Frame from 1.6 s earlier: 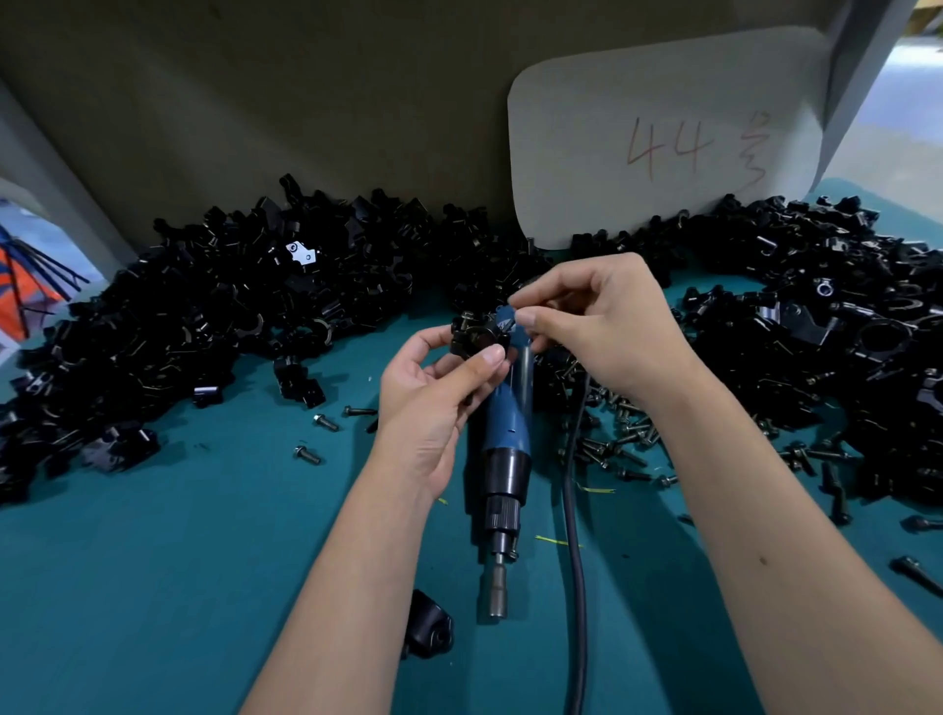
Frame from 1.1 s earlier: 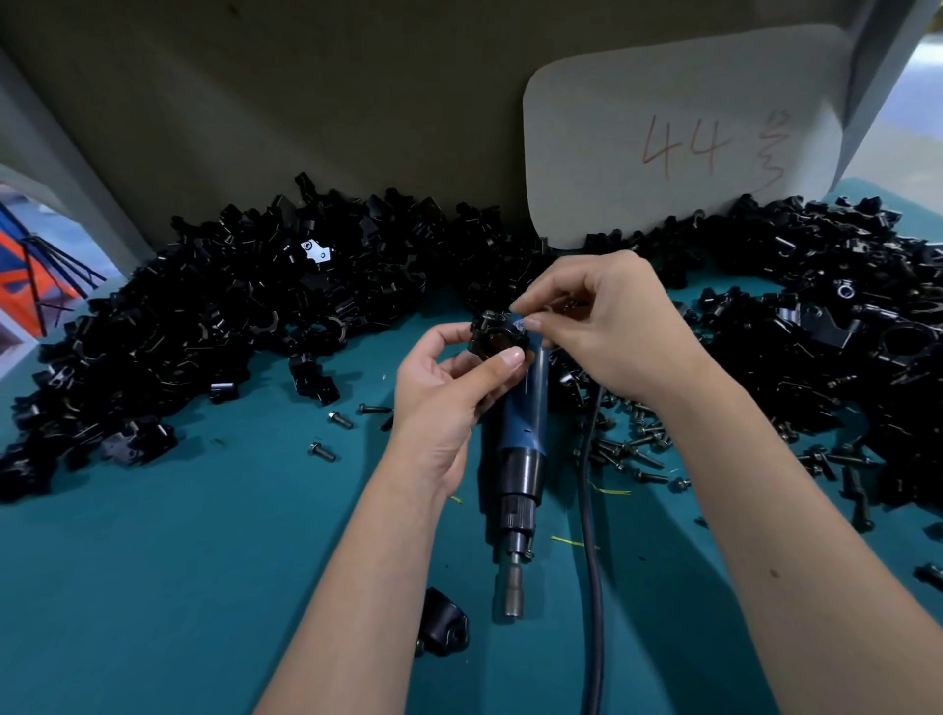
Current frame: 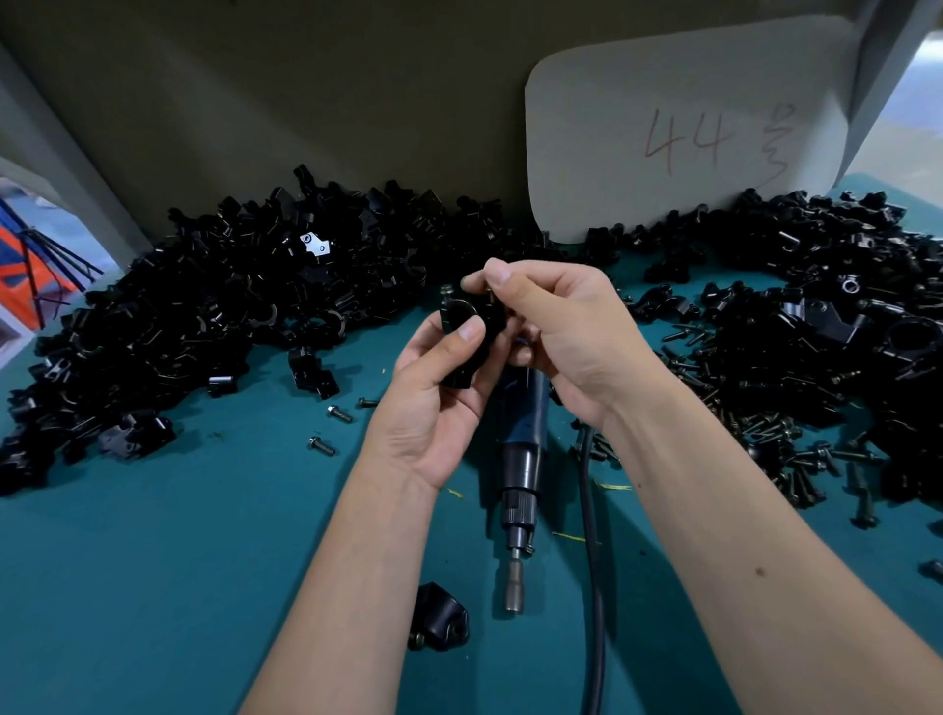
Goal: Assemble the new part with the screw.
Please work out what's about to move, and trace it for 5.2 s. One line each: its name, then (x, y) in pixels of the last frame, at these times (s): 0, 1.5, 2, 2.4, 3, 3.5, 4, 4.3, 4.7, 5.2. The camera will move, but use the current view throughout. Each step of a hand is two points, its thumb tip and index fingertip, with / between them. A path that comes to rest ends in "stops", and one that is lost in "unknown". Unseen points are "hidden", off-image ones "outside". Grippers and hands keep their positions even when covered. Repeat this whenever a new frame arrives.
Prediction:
black clamp assembly: (469, 333) (458, 325) (472, 327) (482, 339) (486, 341) (484, 338) (492, 335) (478, 341) (478, 346) (456, 337)
left hand: (488, 329)/(481, 311) (477, 323)/(460, 305) (494, 342)/(463, 323) (471, 325)/(476, 313) (474, 333)/(476, 324) (487, 347)/(481, 325) (484, 341)/(479, 321) (468, 332)/(478, 324) (464, 336)/(478, 330) (444, 321)/(450, 316)
right hand: (488, 271)/(471, 289) (481, 280)/(467, 283) (471, 299)/(459, 300) (472, 285)/(482, 307) (488, 298)/(488, 244) (480, 305)/(510, 335) (486, 277)/(550, 349) (503, 298)/(528, 337) (501, 300)/(537, 359) (467, 328)/(494, 329)

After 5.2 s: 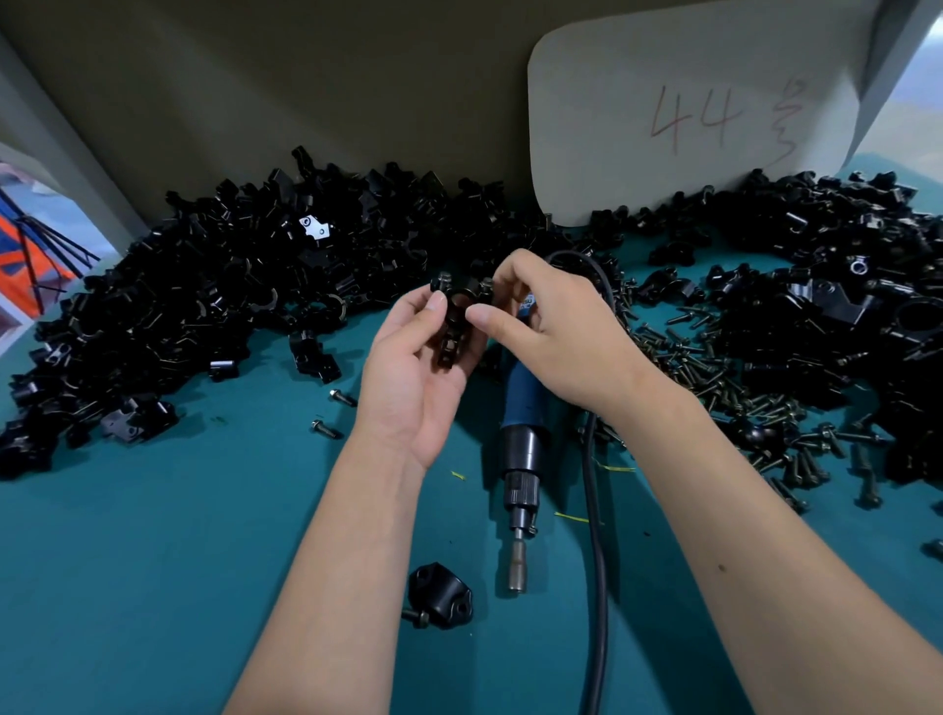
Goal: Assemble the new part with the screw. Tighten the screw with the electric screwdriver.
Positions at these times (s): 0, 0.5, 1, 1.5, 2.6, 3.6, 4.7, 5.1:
blue electric screwdriver: (523, 420) (523, 420) (523, 420) (544, 291) (627, 294) (630, 281) (638, 271) (626, 276)
black clamp assembly: (458, 318) (465, 330) (436, 341) (410, 341) (435, 403) (439, 403) (447, 399) (435, 377)
left hand: (447, 302)/(453, 297) (448, 293)/(477, 308) (418, 303)/(437, 343) (404, 298)/(405, 320) (447, 381)/(436, 390) (451, 384)/(443, 393) (457, 379)/(455, 390) (451, 362)/(440, 381)
right hand: (470, 310)/(497, 310) (461, 334)/(491, 324) (482, 351)/(558, 316) (561, 234)/(562, 248) (638, 202)/(651, 231) (624, 215)/(647, 231) (629, 194)/(653, 217) (632, 186)/(642, 222)

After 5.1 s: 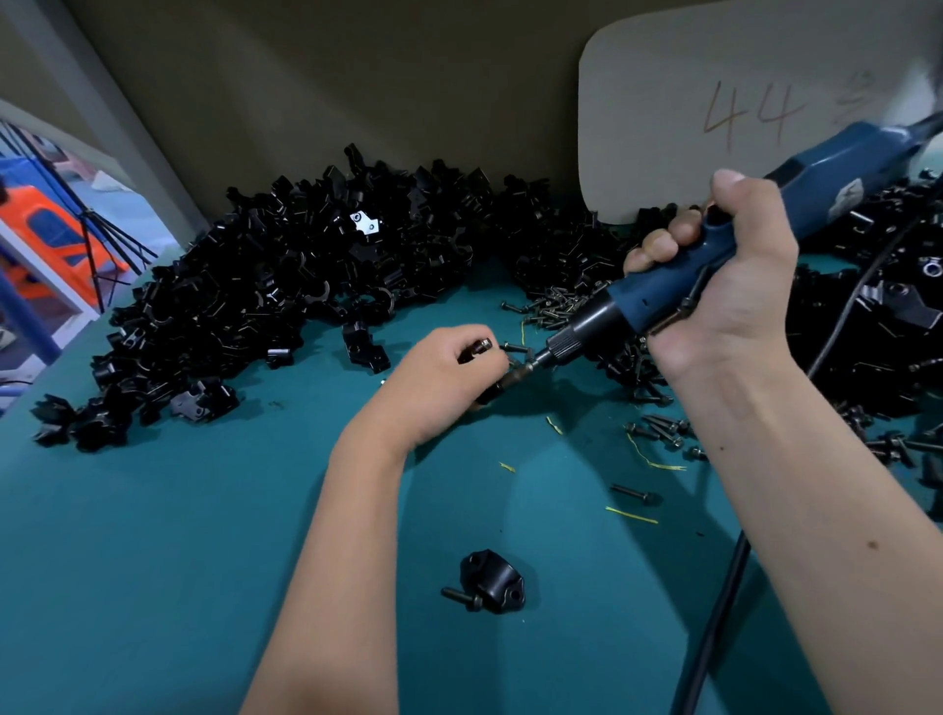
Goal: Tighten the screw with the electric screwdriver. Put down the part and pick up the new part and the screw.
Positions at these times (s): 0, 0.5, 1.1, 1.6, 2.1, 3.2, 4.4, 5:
blue electric screwdriver: (697, 271) (710, 263) (703, 275) (710, 268) (729, 256) (726, 248) (724, 248) (572, 299)
black clamp assembly: (483, 370) (488, 350) (459, 353) (474, 350) (497, 350) (503, 342) (484, 325) (434, 323)
left hand: (500, 355)/(488, 374) (509, 342)/(491, 356) (505, 361)/(455, 362) (522, 357)/(472, 366) (548, 356)/(500, 368) (543, 347)/(497, 353) (501, 330)/(470, 333) (415, 288)/(441, 326)
right hand: (696, 182)/(706, 218) (697, 203)/(730, 210) (729, 184)/(719, 221) (738, 182)/(739, 212) (746, 179)/(759, 205) (739, 175)/(760, 196) (751, 166)/(765, 193) (560, 292)/(577, 252)

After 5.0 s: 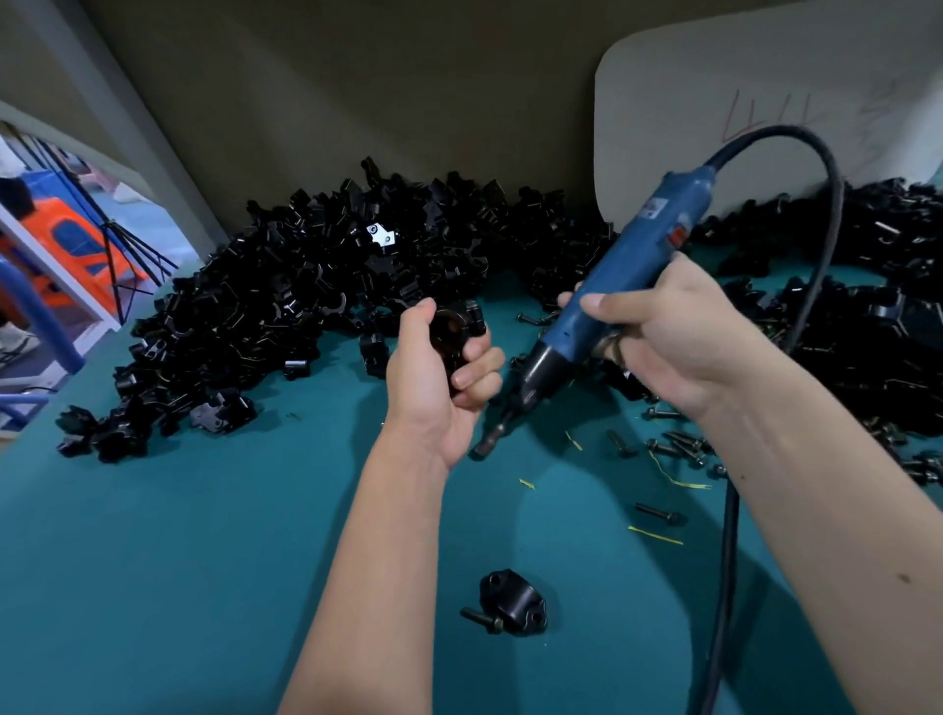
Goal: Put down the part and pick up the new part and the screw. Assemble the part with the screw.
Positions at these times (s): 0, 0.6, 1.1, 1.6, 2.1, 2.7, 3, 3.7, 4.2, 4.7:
blue electric screwdriver: (592, 313) (543, 385) (561, 396) stops
black clamp assembly: (454, 336) (497, 324) hidden hidden hidden hidden hidden hidden hidden hidden
black clamp body: (376, 355) (376, 355) (376, 355) (376, 355) (376, 355) (391, 338) (400, 329) (557, 307) (550, 294) (558, 293)
black clamp cap: hidden hidden hidden hidden hidden (541, 279) (575, 307) (610, 273) (616, 273) (579, 283)
left hand: (434, 301)/(461, 339) (474, 288)/(483, 314) (881, 182)/(816, 244) (872, 278)/(855, 295) (741, 280)/(727, 268) (427, 307)/(388, 291) (424, 335)/(398, 304) (546, 318)/(570, 286) (559, 317)/(541, 272) (574, 289)/(556, 272)
right hand: (581, 305)/(598, 265) (568, 301)/(591, 295) (876, 237)/(891, 244) (938, 215)/(906, 209) (769, 271)/(731, 274) (505, 289)/(508, 263) (546, 245)/(545, 286) (594, 301)/(603, 240) (611, 284)/(618, 256) (591, 278)/(583, 266)

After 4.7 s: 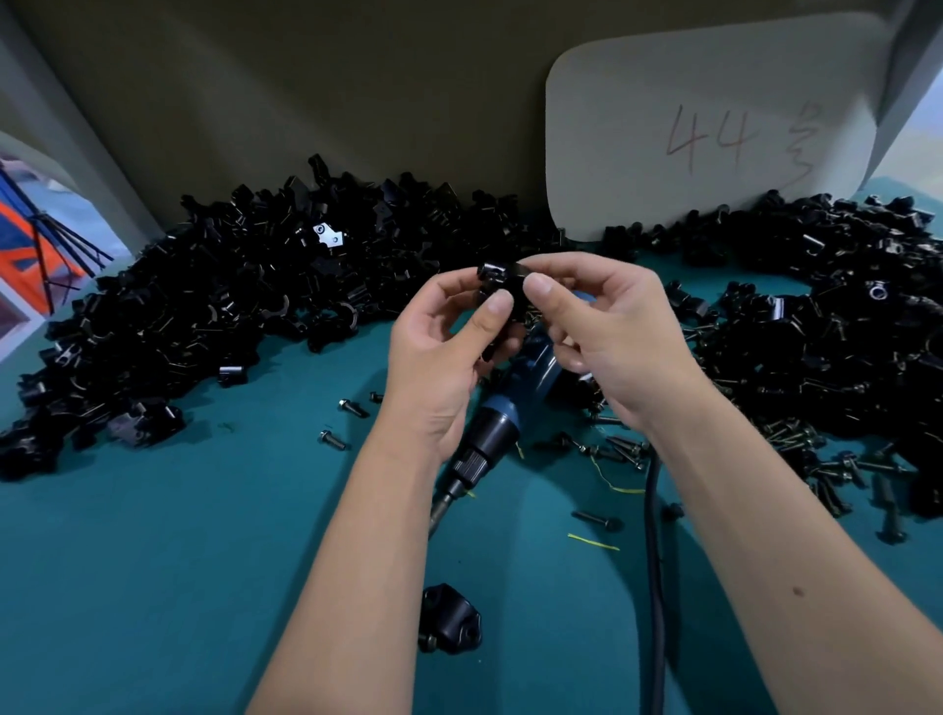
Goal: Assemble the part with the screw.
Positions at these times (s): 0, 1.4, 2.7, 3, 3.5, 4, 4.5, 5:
black clamp body: (497, 302) (500, 331) (520, 347) (529, 357) (530, 351) (507, 329) (504, 320) (511, 323)
black clamp cap: (520, 292) (515, 310) hidden (551, 347) (547, 338) (524, 310) (515, 309) (527, 313)
metal screw: hidden hidden (527, 319) (529, 317) (534, 313) (514, 293) (501, 290) (515, 294)
metal screw: hidden hidden hidden hidden hidden hidden (570, 317) (550, 312)
left hand: (513, 298)/(496, 280) (500, 313)/(490, 305) (529, 334)/(530, 321) (539, 341)/(538, 324) (534, 337)/(532, 327) (506, 314)/(501, 308) (529, 330)/(501, 308) (535, 337)/(513, 313)
right hand: (531, 287)/(524, 275) (590, 430)/(590, 419) (521, 299)/(548, 320) (522, 299)/(574, 324) (545, 304)/(558, 319) (604, 423)/(631, 413) (586, 304)/(584, 320) (548, 298)/(552, 317)

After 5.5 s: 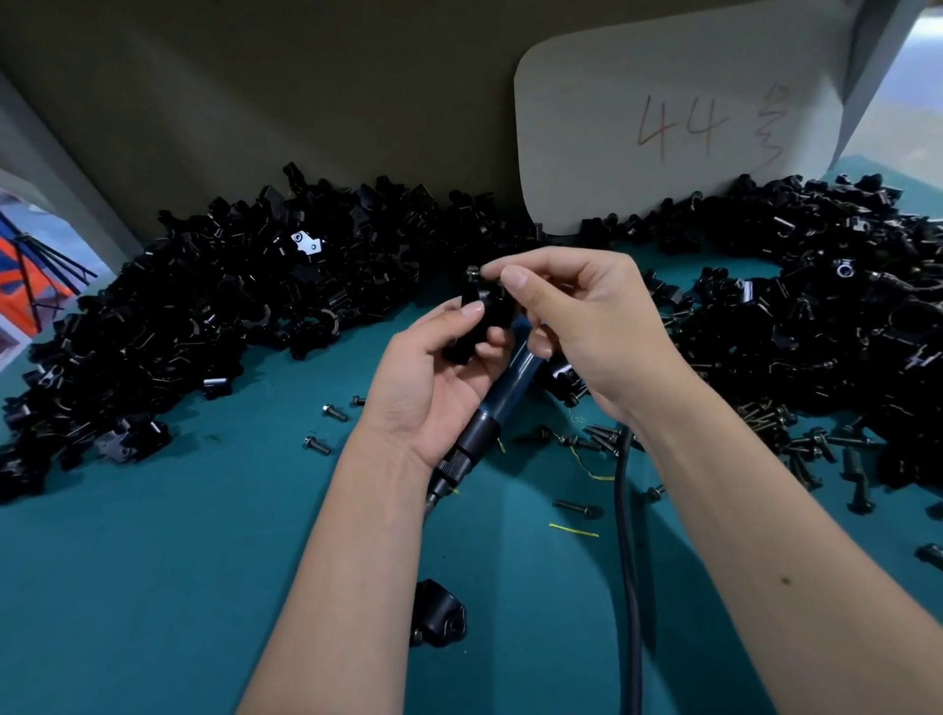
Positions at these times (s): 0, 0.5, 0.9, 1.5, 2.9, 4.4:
black clamp body: (473, 324) (476, 330) (467, 329) (457, 330) (486, 327) (490, 334)
black clamp cap: (497, 302) (501, 310) (491, 306) (482, 309) (506, 323) hidden
metal screw: (473, 276) (478, 278) (467, 279) (456, 277) (489, 297) hidden
left hand: (489, 316)/(494, 303) (489, 292)/(513, 300) (479, 295)/(501, 301) (479, 298)/(503, 302) (493, 316)/(490, 315) (512, 338)/(503, 315)
right hand: (508, 275)/(490, 276) (510, 284)/(497, 292) (503, 286)/(485, 284) (499, 282)/(482, 292) (508, 292)/(511, 304) (507, 286)/(526, 327)

